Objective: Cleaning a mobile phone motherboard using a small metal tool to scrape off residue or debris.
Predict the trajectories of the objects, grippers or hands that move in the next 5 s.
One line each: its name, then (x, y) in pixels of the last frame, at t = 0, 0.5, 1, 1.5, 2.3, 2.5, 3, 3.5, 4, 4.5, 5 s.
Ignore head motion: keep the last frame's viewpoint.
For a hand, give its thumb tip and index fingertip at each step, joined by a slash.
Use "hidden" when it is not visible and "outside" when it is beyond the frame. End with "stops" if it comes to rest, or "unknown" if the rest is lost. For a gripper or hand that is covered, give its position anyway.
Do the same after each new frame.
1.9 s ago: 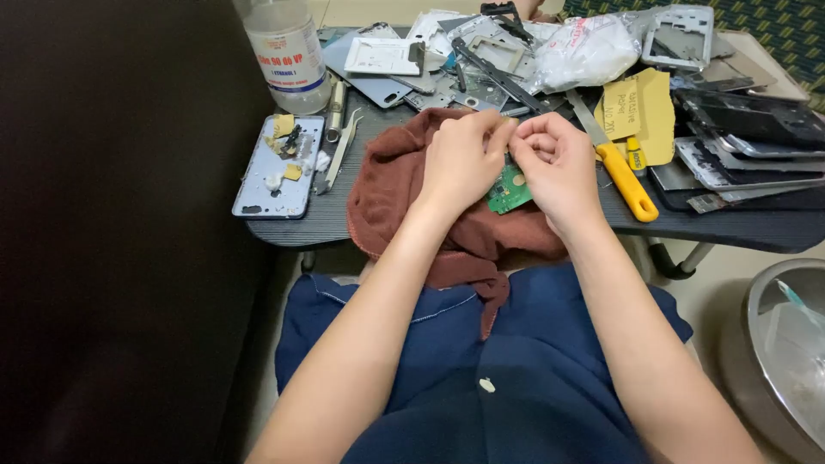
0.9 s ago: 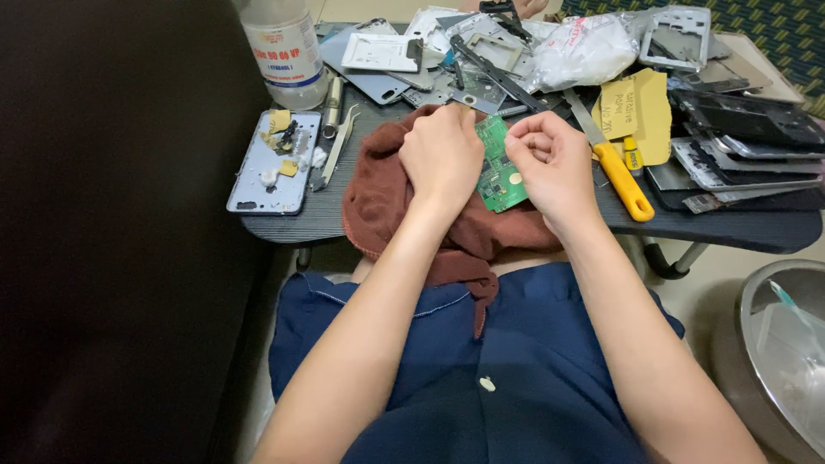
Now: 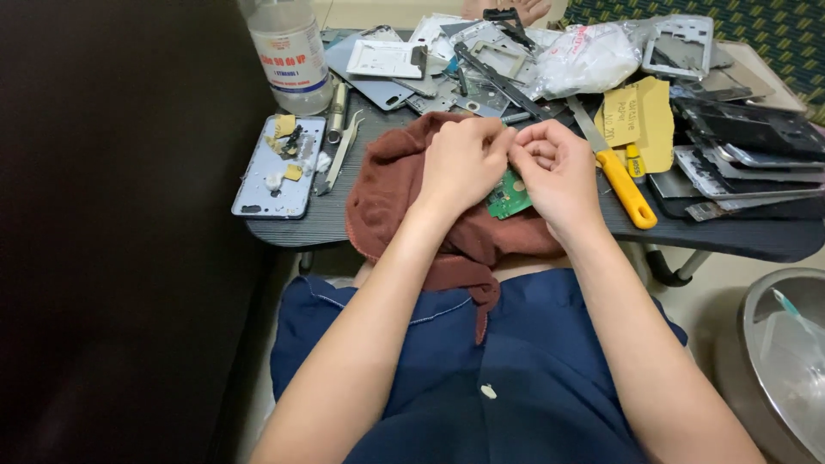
green circuit board: (508, 188) (506, 179) (505, 177) (513, 189) (504, 179) (498, 174) (498, 176) (500, 174) (501, 175) (497, 175) (505, 191)
small yellow tape scrap: hidden hidden hidden hidden hidden (456, 107) (388, 97) (344, 80) (288, 124) stops
left hand: (508, 130)/(502, 154) (488, 129)/(485, 149) (482, 124)/(481, 147) (520, 141)/(516, 163) (476, 121)/(478, 146) (443, 105)/(453, 120) (377, 103)/(381, 135) (344, 91)/(346, 100) (272, 139)/(277, 125) (472, 138)/(466, 116) (507, 168)/(491, 140)
right hand: (511, 146)/(513, 143) (512, 146)/(511, 143) (513, 147)/(512, 142) (534, 139)/(525, 136) (515, 148)/(518, 136) (508, 154)/(520, 135) (511, 152)/(517, 139) (515, 152)/(518, 141) (515, 154)/(517, 141) (504, 158)/(512, 137) (512, 143)/(499, 130)

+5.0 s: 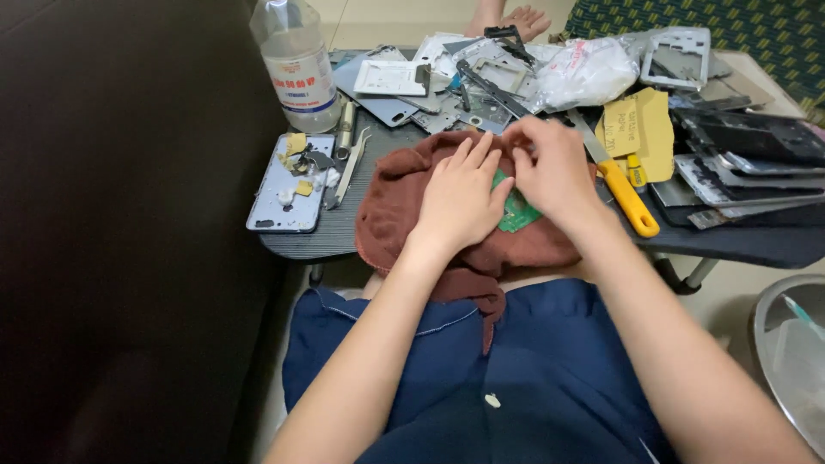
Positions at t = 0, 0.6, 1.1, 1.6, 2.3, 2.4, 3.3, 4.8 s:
green circuit board: (511, 202) (509, 201) (508, 195) (503, 193) stops
small silver screwdriver: (514, 118) (507, 102) (553, 116) (582, 170) (528, 144) (526, 142) (541, 173) (555, 161)
left hand: (511, 180)/(495, 153) (505, 183)/(490, 152) (550, 222)/(486, 149) (549, 223)/(470, 150) (554, 223)/(473, 149) (553, 222)/(473, 151) (537, 221)/(471, 148) (552, 222)/(467, 147)
right hand: (516, 155)/(503, 143) (515, 111)/(505, 100) (549, 124)/(554, 124) (536, 143)/(524, 167) (509, 138)/(508, 131) (498, 136)/(505, 129) (505, 169)/(503, 162) (533, 121)/(521, 155)

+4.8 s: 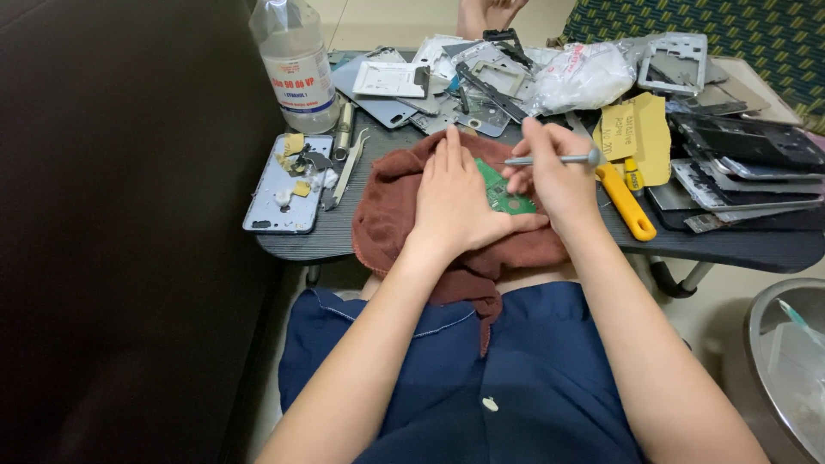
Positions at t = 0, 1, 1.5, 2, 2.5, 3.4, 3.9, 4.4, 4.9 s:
small silver screwdriver: (550, 160) (539, 142) (535, 150) (531, 151) (537, 146) (526, 147) (533, 147) (533, 152) (533, 155)
left hand: (547, 220)/(463, 146) (529, 226)/(469, 157) stops
right hand: (529, 121)/(517, 154) (534, 128)/(526, 143) (531, 136)/(524, 150) (526, 137)/(522, 150) (529, 135)/(523, 147) (523, 136)/(516, 149) (527, 136)/(521, 142) (526, 141)/(522, 149) (519, 143)/(516, 151)

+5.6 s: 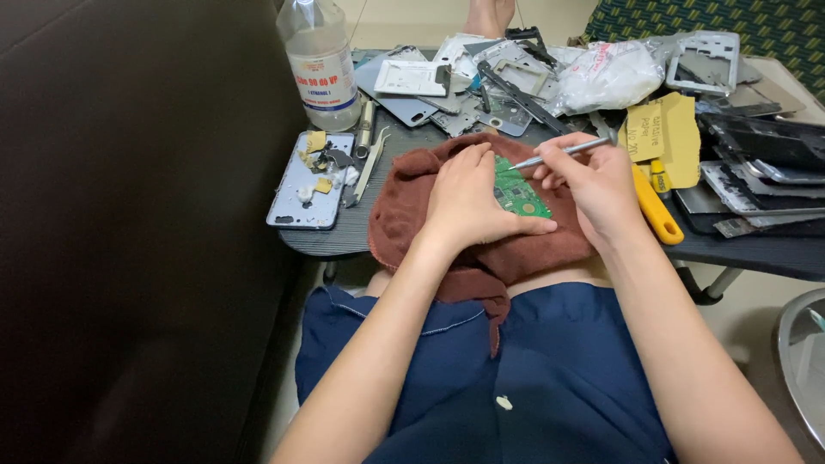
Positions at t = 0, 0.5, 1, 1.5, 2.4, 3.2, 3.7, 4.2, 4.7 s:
right hand: (541, 148)/(540, 148) (533, 144)/(532, 155) (553, 140)/(547, 147) (527, 153)/(527, 158) (523, 162)/(524, 164) (544, 143)/(542, 152) (565, 125)/(535, 150) (550, 139)/(557, 149) (535, 141)/(568, 130)

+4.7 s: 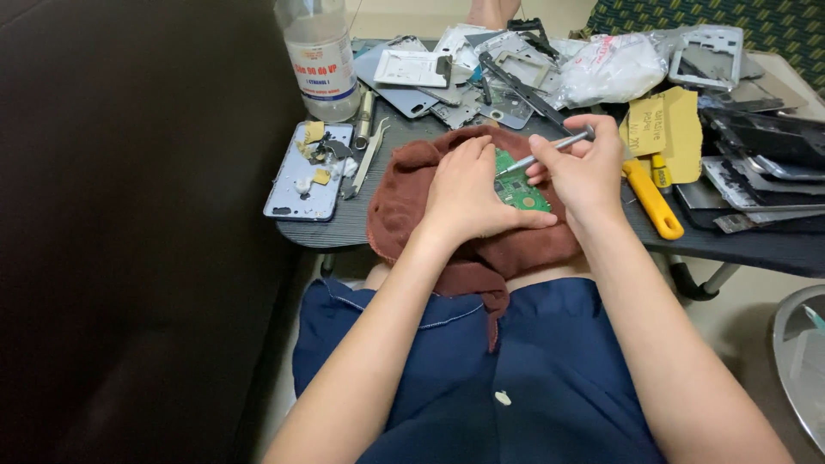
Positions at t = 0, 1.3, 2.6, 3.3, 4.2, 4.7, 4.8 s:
small silver screwdriver: (545, 152) (539, 166) (538, 172) (543, 177) (546, 156) (547, 161) (540, 168)
right hand: (537, 136)/(571, 126) (521, 153)/(549, 141) (524, 146)/(537, 147) (532, 140)/(541, 145) (545, 140)/(550, 139) (534, 148)/(548, 144) (526, 153)/(541, 146)

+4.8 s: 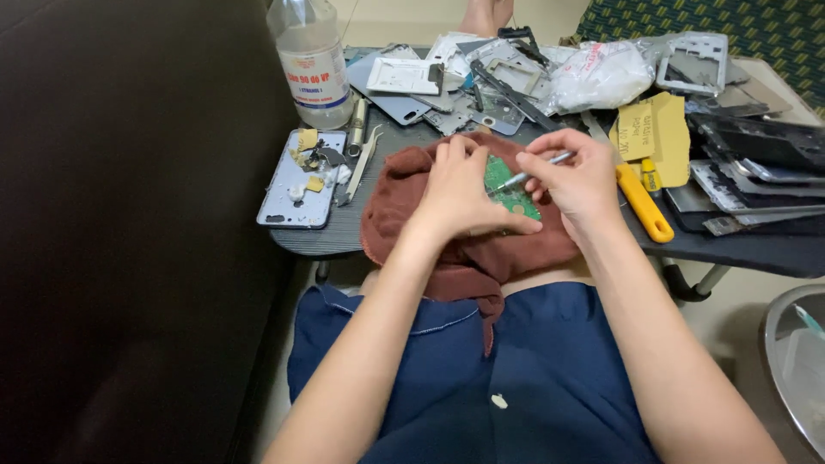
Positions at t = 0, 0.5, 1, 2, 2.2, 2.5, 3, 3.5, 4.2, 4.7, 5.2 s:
green circuit board: (507, 188) (512, 183) (508, 174) stops
small silver screwdriver: (531, 173) (560, 158) (562, 154) (570, 150) (568, 152) (570, 151) (571, 150) (575, 146) (589, 143) (571, 140) (592, 139)
left hand: (534, 233)/(484, 160) (535, 208)/(475, 121) (517, 174)/(499, 137) (517, 174)/(502, 131) (519, 174)/(501, 132) (516, 175)/(500, 131) (516, 173)/(500, 131) (518, 174)/(498, 129) (510, 181)/(497, 127) (517, 175)/(493, 129) (520, 171)/(495, 127)
right hand: (518, 158)/(532, 151) (551, 142)/(630, 121) (562, 134)/(598, 128) (568, 132)/(605, 128) (565, 132)/(600, 128) (572, 131)/(606, 131) (569, 129)/(609, 129) (564, 130)/(611, 129) (581, 136)/(632, 114) (554, 132)/(608, 108) (575, 129)/(603, 121)

